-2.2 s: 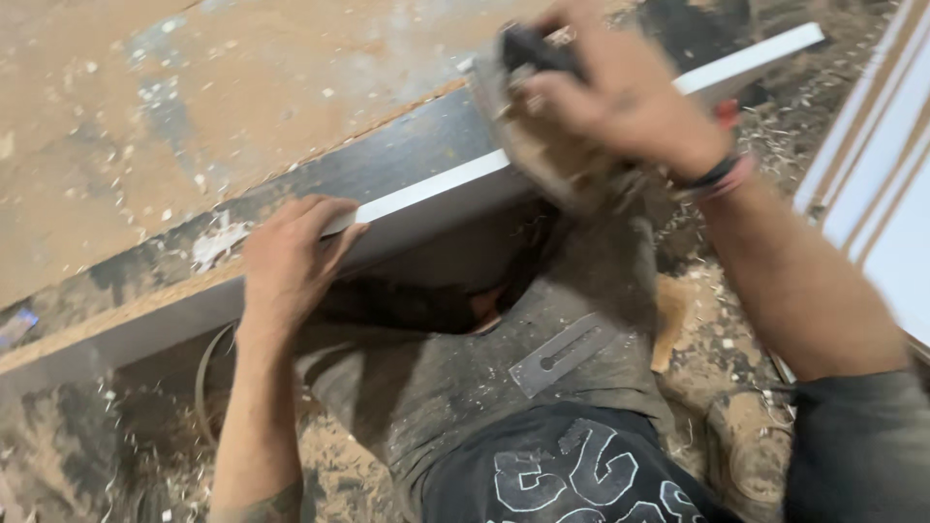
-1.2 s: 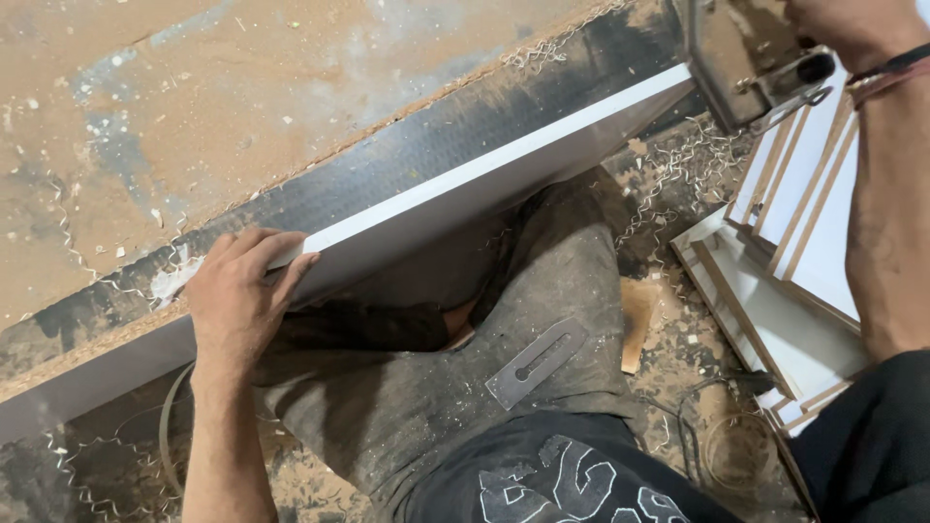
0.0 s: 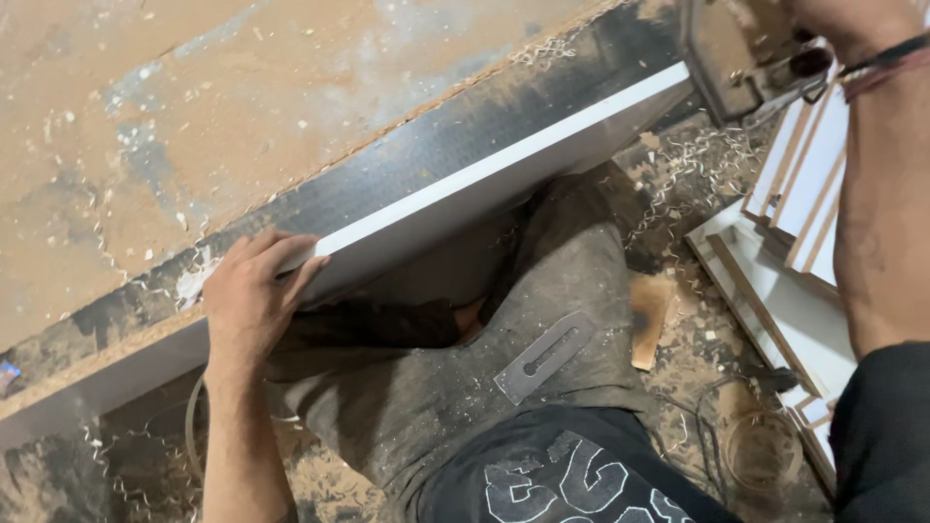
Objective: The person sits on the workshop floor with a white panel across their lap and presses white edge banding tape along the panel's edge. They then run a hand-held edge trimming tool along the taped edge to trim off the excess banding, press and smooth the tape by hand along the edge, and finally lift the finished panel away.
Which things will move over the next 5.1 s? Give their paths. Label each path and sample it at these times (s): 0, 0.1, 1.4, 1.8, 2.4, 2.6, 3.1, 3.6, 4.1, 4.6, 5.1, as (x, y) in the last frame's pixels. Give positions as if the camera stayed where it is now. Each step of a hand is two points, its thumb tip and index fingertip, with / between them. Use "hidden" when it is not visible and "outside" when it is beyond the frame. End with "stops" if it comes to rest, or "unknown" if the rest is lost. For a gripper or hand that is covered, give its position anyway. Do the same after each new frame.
long white laminated panel: (371, 254) (380, 248) (400, 251) (397, 242) (388, 255) (388, 255) (374, 262) (375, 250) (391, 247) (396, 243) (403, 249)
metal iron with black handle: (748, 55) (777, 49) (658, 325) stops
white edge banding tape: (385, 216) (396, 213) (430, 206) (426, 203) (399, 217) (399, 208) (377, 234) (385, 220) (407, 213) (404, 217) (417, 214)
left hand: (323, 258)/(310, 244) (324, 261)/(310, 247) (563, 156)/(534, 148) (573, 139)/(542, 139) (394, 243)/(348, 235) (383, 242)/(343, 217) (503, 177)/(500, 118) (402, 234)/(383, 179) (380, 249)/(345, 243) (390, 249)/(354, 239) (398, 247)/(357, 242)
right hand: outside/(787, 1) outside/(826, 5) (710, 76)/(699, 63) (702, 60)/(698, 49) (472, 129)/(467, 82) (325, 209)/(323, 162) (682, 30)/(674, 19) (646, 44)/outside (565, 102)/(553, 84) (384, 174)/(379, 111) (663, 27)/(661, 29)

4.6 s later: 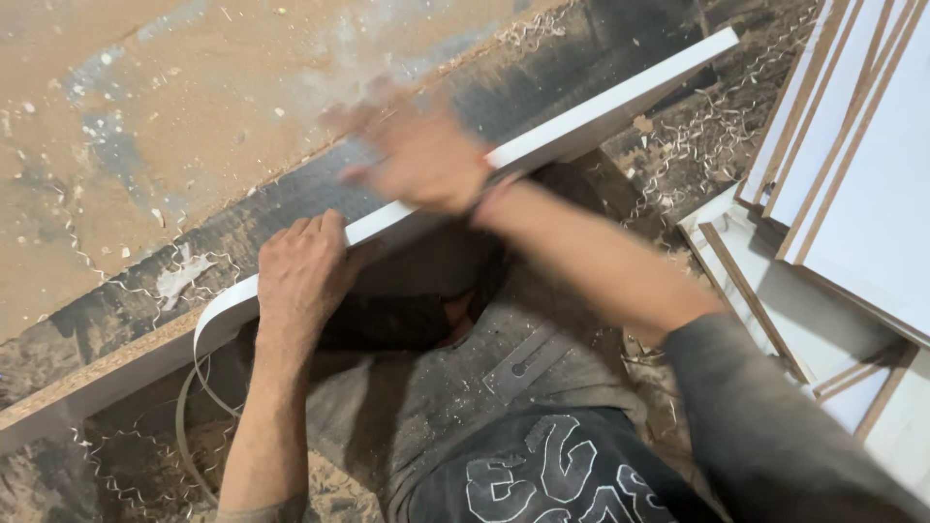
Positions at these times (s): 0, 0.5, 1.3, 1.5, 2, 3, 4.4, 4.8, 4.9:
long white laminated panel: (378, 244) (386, 249) (380, 252) (372, 254) (371, 256) (379, 254) (347, 262) (391, 227) (424, 199)
white edge banding tape: (385, 216) (399, 211) (403, 207) (396, 212) (403, 208) (403, 214) (323, 240) (358, 212) (386, 189)
left hand: (372, 250)/(332, 242) (379, 248)/(336, 245) (371, 241)/(330, 245) (376, 242)/(330, 246) (377, 241)/(329, 249) (380, 247)/(332, 251) (267, 290)/(229, 280) (218, 310)/(199, 292) (187, 328)/(176, 311)
right hand: (362, 172)/(355, 103) (656, 7)/(655, 8) unknown

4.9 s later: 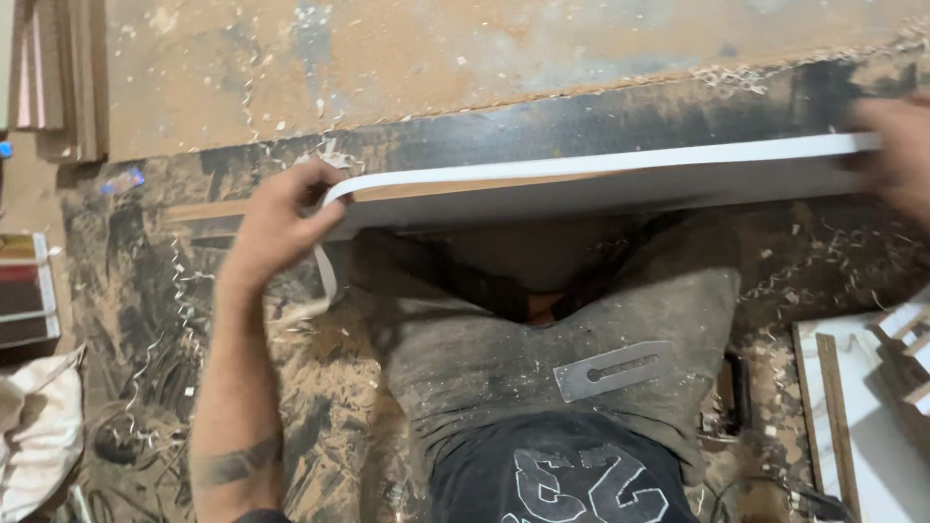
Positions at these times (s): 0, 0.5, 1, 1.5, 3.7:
long white laminated panel: (581, 189) (609, 192) (727, 186) (719, 187) (661, 185)
metal iron with black handle: (729, 395) (729, 395) (729, 395) (735, 386) (808, 148)
white edge banding tape: (552, 166) (550, 169) (692, 166) (734, 156) (662, 163)
left hand: (347, 207)/(344, 190) (300, 203)/(307, 176) (626, 221)/(645, 178) (692, 168)/(691, 163) (629, 175)/(624, 172)
right hand: (820, 156)/(838, 143) (774, 149)/(781, 117) (856, 268)/(867, 263) (734, 360)/(731, 360) (773, 98)/(791, 90)

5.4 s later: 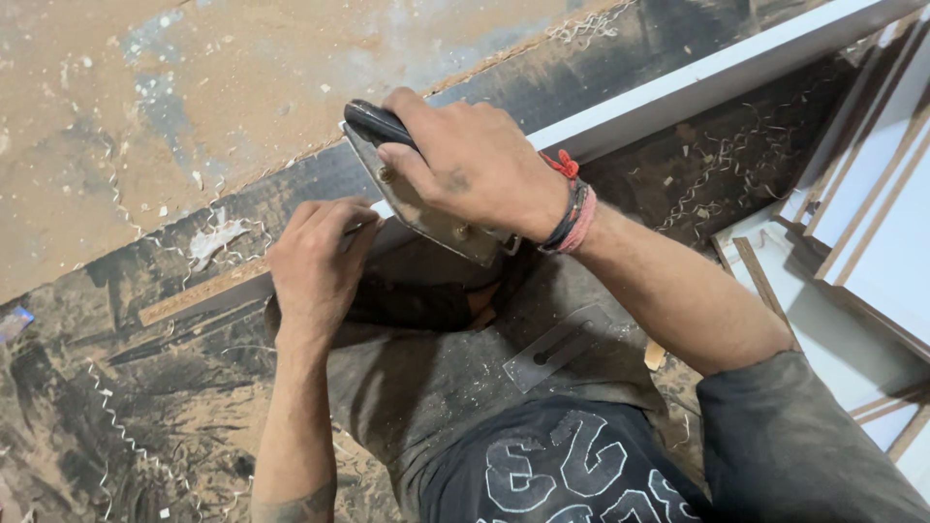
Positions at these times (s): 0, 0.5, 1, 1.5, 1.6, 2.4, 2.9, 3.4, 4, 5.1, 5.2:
long white laminated panel: (581, 153) (552, 156) (532, 161) (487, 183) (451, 200) (461, 208) (456, 201) (416, 232) (389, 249) stops
metal iron with black handle: (429, 189) (598, 123) (751, 64) (332, 235) (282, 260) (508, 150) (628, 92) (265, 262) (208, 271) (194, 268) (195, 266)
white edge banding tape: (559, 131) (538, 137) (512, 143) (442, 181) (389, 204) (400, 209) (394, 205) (334, 243) (288, 273) (340, 258) (341, 262)
left hand: (377, 223)/(367, 218) (395, 213)/(384, 190) (375, 216)/(371, 207) (287, 257)/(278, 252) (234, 279)/(221, 269) (246, 251)/(224, 227) (222, 283)/(210, 265) (199, 293)/(178, 275) (174, 292)/(156, 277) (173, 256)/(172, 259) (164, 246)/(166, 250)

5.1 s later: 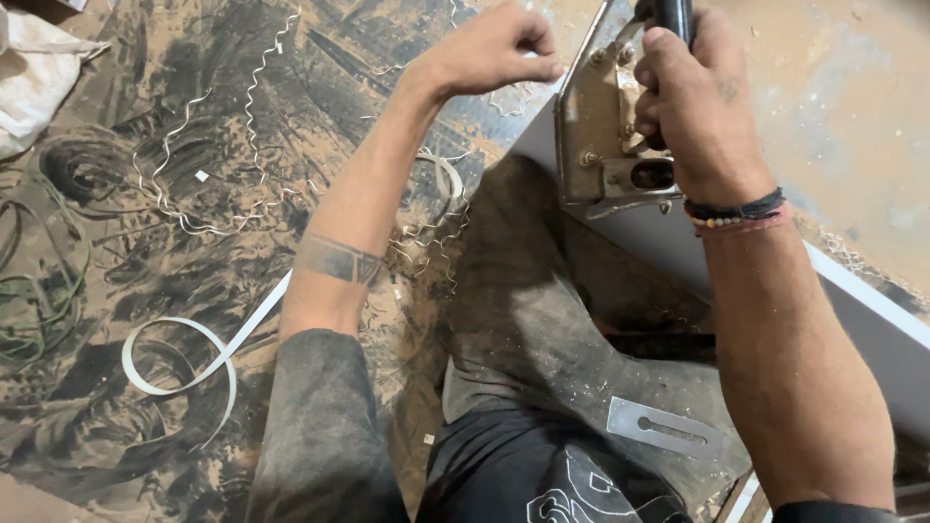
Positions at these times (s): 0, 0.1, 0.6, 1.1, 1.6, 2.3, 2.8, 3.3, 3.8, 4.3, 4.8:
long white laminated panel: (828, 298) (828, 298) (828, 298) (818, 298) (763, 256) (848, 307) (745, 258) (795, 288) (796, 296) (785, 301) (748, 274)
metal iron with black handle: (618, 116) (615, 116) (625, 117) (624, 116) (848, 254) (873, 318) (880, 259) (678, 151) outside (872, 277) (587, 132)
white edge banding tape: (836, 272) (833, 275) (841, 272) (841, 272) (779, 214) (892, 261) (812, 226) (892, 272) (908, 292) (800, 239) (839, 264)
left hand: (557, 73)/(539, 69) (569, 62)/(548, 60) (480, 83)/(466, 79) (541, 124)/(560, 94) (560, 102)/(566, 78) (691, 93)/(705, 57) (541, 105)/(546, 83) (532, 105)/(541, 84) (523, 94)/(524, 90) (507, 88)/(511, 87) (468, 60)/(505, 75)
right hand: (655, 39)/(651, 28) (656, 34)/(655, 23) (652, 35)/(652, 27) (637, 44)/(644, 37) (870, 229)/(868, 217) (903, 313)/(879, 320) (876, 220)/(870, 198) (656, 90)/(668, 74) outside (823, 224)/(812, 217) (562, 70)/(578, 52)

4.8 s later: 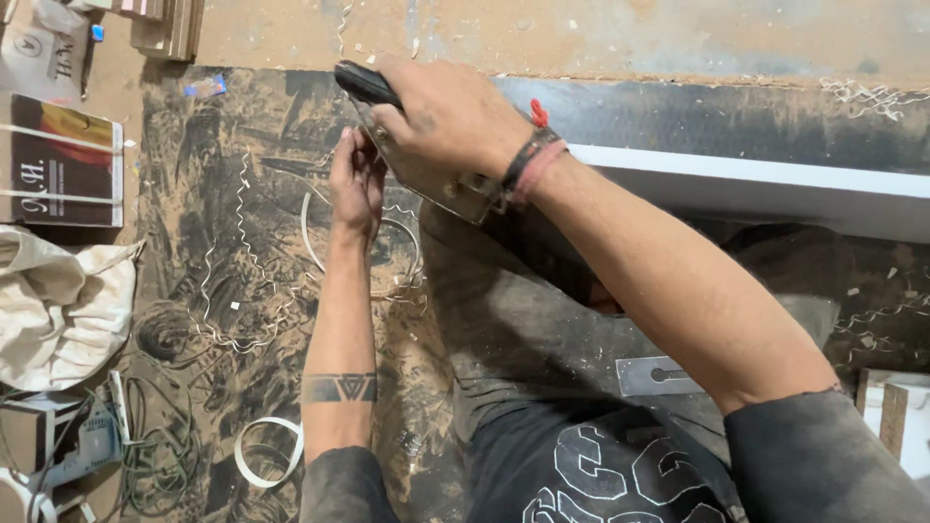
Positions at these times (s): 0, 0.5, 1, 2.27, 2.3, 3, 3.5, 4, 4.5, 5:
long white laminated panel: (683, 189) (747, 198) (765, 195) (815, 221) (814, 223) (789, 197) (824, 196) (806, 181) (699, 201) (706, 197)
metal iron with black handle: (421, 153) (929, 187) outside outside outside (787, 422) stops
white edge banding tape: (683, 164) (781, 172) (812, 175) (855, 221) (859, 222) (868, 172) (866, 169) (840, 156) (700, 183) (707, 179)
left hand: (342, 131)/(381, 124) (373, 130)/(386, 138) (367, 130)/(383, 135) (589, 205)/(586, 143) (588, 204)/(579, 145) (551, 170)/(564, 94) (463, 167)/(428, 127) (530, 168)/(515, 79) (669, 136)/(657, 87) (444, 84)/(439, 72)
right hand: (384, 111)/(398, 85) (914, 165)/(926, 142) outside unknown

